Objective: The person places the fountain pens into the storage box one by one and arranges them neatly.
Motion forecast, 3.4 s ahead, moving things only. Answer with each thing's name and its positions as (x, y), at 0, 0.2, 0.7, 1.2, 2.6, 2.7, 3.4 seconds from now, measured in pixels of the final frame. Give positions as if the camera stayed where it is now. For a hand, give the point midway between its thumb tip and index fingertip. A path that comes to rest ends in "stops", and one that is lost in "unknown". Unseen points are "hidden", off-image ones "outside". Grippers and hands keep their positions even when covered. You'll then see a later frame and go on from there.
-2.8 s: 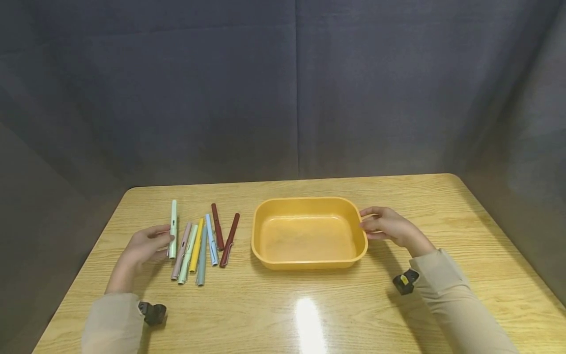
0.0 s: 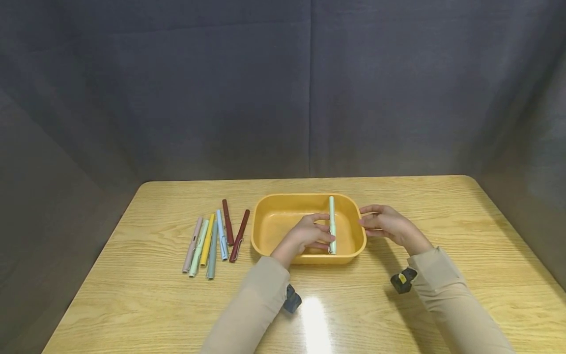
left hand: (331, 225) (334, 226) (340, 230) (338, 231) (330, 218) (328, 214) (295, 196)

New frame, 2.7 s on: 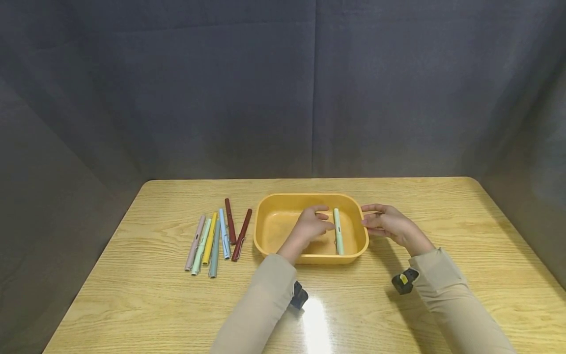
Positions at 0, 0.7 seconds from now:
left hand: (330, 214) (298, 195)

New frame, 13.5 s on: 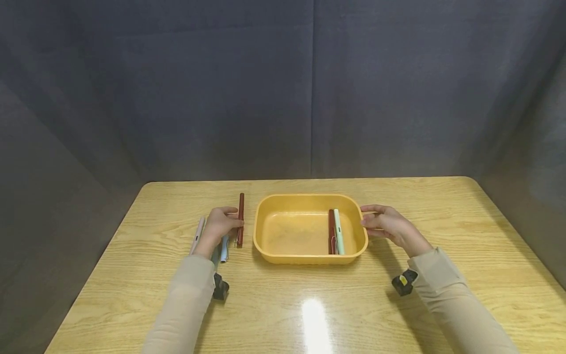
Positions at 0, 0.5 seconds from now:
dark red fountain pen: (241, 220) (237, 202)
left hand: (244, 213) (240, 198)

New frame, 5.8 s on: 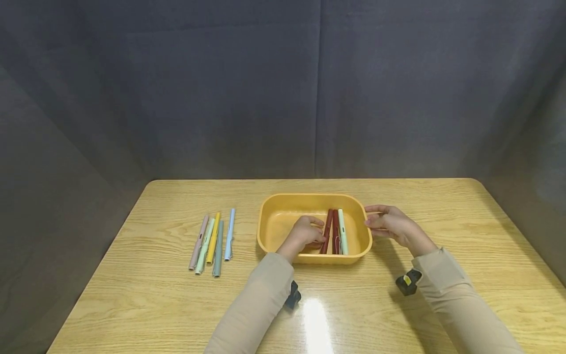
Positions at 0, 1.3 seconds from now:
left hand: (325, 229) (314, 203)

